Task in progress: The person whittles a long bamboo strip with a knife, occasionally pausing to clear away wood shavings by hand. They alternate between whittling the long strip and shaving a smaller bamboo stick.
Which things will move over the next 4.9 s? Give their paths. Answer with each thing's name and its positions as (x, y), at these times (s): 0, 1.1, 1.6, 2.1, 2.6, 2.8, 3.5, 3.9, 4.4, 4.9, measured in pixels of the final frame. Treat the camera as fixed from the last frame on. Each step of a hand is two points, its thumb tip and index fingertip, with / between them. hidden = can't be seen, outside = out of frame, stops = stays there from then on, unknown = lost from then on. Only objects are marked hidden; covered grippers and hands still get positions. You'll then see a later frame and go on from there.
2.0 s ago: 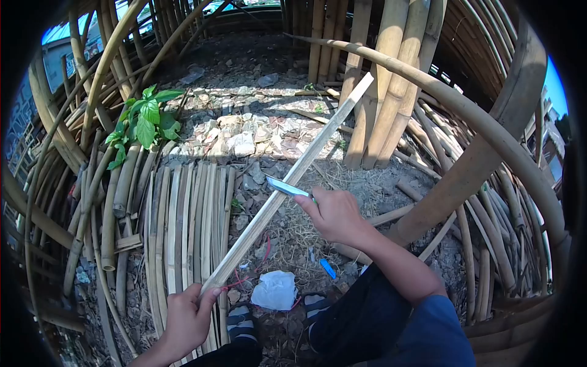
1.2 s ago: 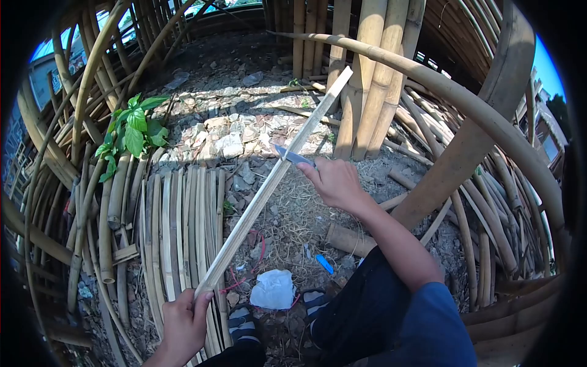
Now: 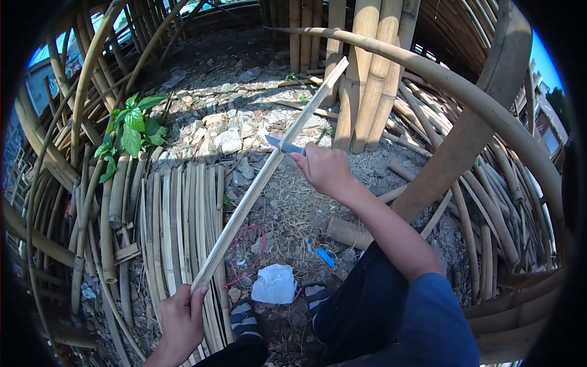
long bamboo strip: (264, 175) (264, 178) (261, 182) (257, 189) (254, 182) (252, 181) (250, 184) (252, 178) (250, 182) (247, 181)
knife with green handle: (293, 149) (272, 193) (260, 213) (317, 138) (309, 161) (299, 152) (278, 158) (277, 158) (251, 223) (296, 144)
right hand: (293, 154)/(311, 160) (273, 199)/(293, 195) (270, 213)/(285, 211) (311, 145)/(328, 153) (307, 164)/(315, 175) (299, 162)/(307, 169) (280, 179)/(296, 180) (282, 172)/(301, 172) (267, 223)/(283, 216) (299, 152)/(314, 162)

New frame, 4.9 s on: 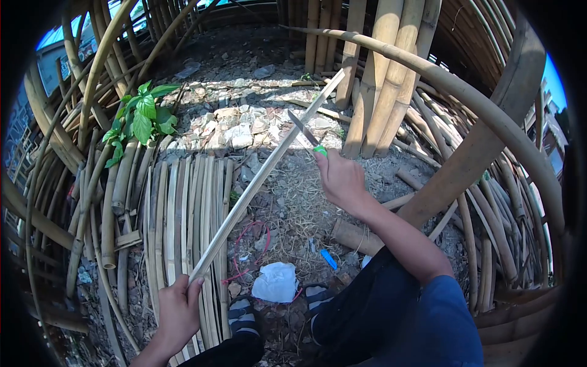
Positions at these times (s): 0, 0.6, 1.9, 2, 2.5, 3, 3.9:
long bamboo strip: (262, 174) (264, 172) (270, 181) (272, 181) (277, 186) (274, 179) (276, 181)
knife with green handle: (314, 142) (299, 156) (299, 160) (302, 157) (325, 145) (313, 150) (316, 156)
right hand: (316, 151)/(330, 162) (302, 168)/(319, 174) (300, 171)/(316, 179) (305, 165)/(321, 171) (327, 150)/(340, 160) (316, 161)/(331, 170) (324, 163)/(337, 172)

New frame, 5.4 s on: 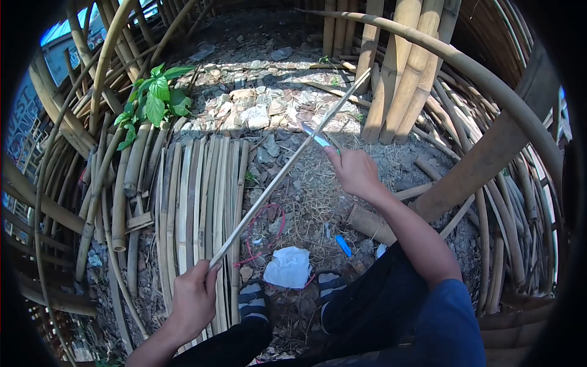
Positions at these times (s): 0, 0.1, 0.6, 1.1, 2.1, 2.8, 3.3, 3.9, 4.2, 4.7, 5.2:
long bamboo strip: (286, 168) (287, 168) (291, 165) (291, 165) (297, 162) (299, 162) (299, 164) (298, 165) (298, 166) (285, 164) (295, 166)
knife with green handle: (323, 142) (324, 138) (341, 127) (309, 165) (294, 188) (307, 170) (328, 150) (337, 133) (275, 215) (317, 142) (349, 129)
right hand: (325, 148)/(338, 168) (330, 146)/(344, 165) (346, 124)/(352, 151) (317, 167)/(334, 178) (297, 196)/(314, 203) (314, 168)/(329, 183) (329, 154)/(341, 172) (345, 139)/(354, 158) (281, 223)/(298, 230) (323, 149)/(336, 164) (351, 125)/(357, 148)

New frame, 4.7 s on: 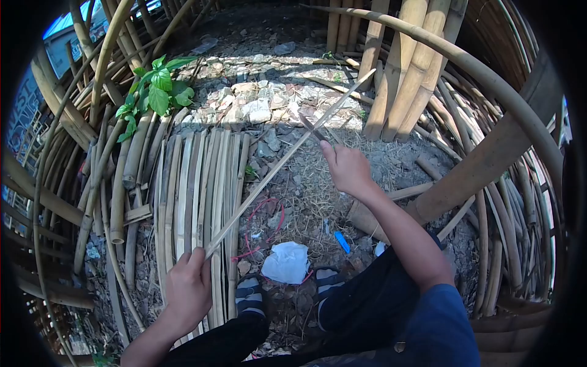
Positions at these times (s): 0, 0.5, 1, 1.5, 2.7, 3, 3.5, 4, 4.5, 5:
long bamboo strip: (286, 158) (296, 160) (297, 158) (289, 151) (288, 162) (283, 177) (277, 182) (270, 180) (274, 175) (285, 164)
knife with green handle: (319, 137) (352, 124) (352, 123) (365, 118) (317, 161) (279, 190) (259, 225) (269, 203) (284, 182) (289, 180)
left hand: (205, 262)/(202, 263) (209, 262)/(203, 271) (209, 265)/(202, 273) (205, 264)/(199, 270) (209, 263)/(203, 268) (221, 259)/(214, 256) (222, 255)/(217, 251) (217, 253)/(214, 256) (216, 253)/(213, 255) (212, 256)/(210, 258)
right hand: (325, 143)/(337, 160) (354, 121)/(359, 144) (348, 131)/(356, 150) (370, 121)/(374, 142) (317, 166)/(334, 171) (284, 200)/(297, 215) (265, 231)/(283, 237) (270, 215)/(289, 219) (287, 193)/(299, 206) (292, 190)/(309, 202)

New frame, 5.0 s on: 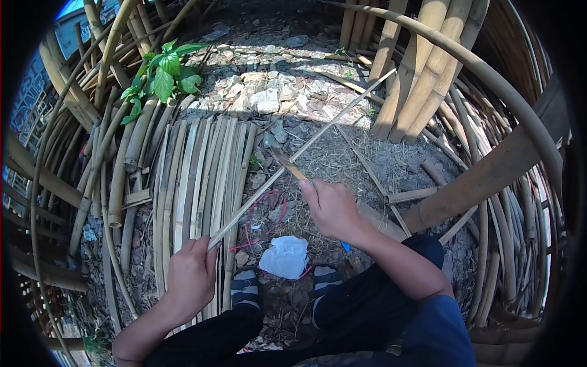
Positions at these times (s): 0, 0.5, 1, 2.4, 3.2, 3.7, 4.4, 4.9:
long bamboo strip: (295, 157) (300, 158) (298, 156) (301, 152) (299, 159) (308, 158) (302, 155) (303, 160)
knife with green handle: (298, 173) (329, 145) (328, 147) (359, 124) (323, 161) (370, 124) (362, 124) (360, 132)
left hand: (213, 247)/(210, 249) (212, 255)/(209, 254) (208, 255)/(205, 255) (205, 257)/(203, 254) (206, 260)/(203, 260) (208, 264)/(206, 260) stops
right hand: (300, 184)/(316, 198) (333, 153)/(342, 172) (330, 157)/(340, 171) (364, 126)/(372, 143) (337, 156)/(350, 161) (369, 131)/(379, 143) (358, 134)/(372, 144) (343, 162)/(357, 161)

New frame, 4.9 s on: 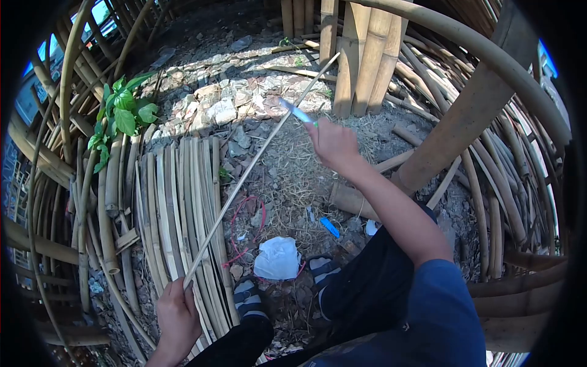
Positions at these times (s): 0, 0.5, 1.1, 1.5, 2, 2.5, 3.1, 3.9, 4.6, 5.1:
long bamboo strip: (253, 163) (249, 159) (254, 165) (245, 191) (234, 234) (247, 206) (249, 211) (235, 220) (217, 232) (204, 241)
knife with green handle: (305, 117) (283, 149) (324, 111) (306, 139) (296, 205) (299, 198) (304, 193) (310, 204) (277, 221) (274, 218)
left hand: (189, 289)/(188, 287) (186, 285)/(185, 281) (175, 294)/(176, 294) (171, 321)/(168, 314) (142, 299)/(130, 307) (161, 240)/(129, 254) (174, 255)/(129, 270) (129, 270)/(81, 260) unknown
right hand: (294, 153)/(311, 148) (287, 155)/(305, 155) (326, 114)/(341, 119) (312, 145)/(325, 144) (301, 210)/(313, 211) (302, 202)/(314, 205) (306, 192)/(313, 203) (313, 205)/(319, 212) (279, 222)/(287, 227) (276, 220)/(282, 225)

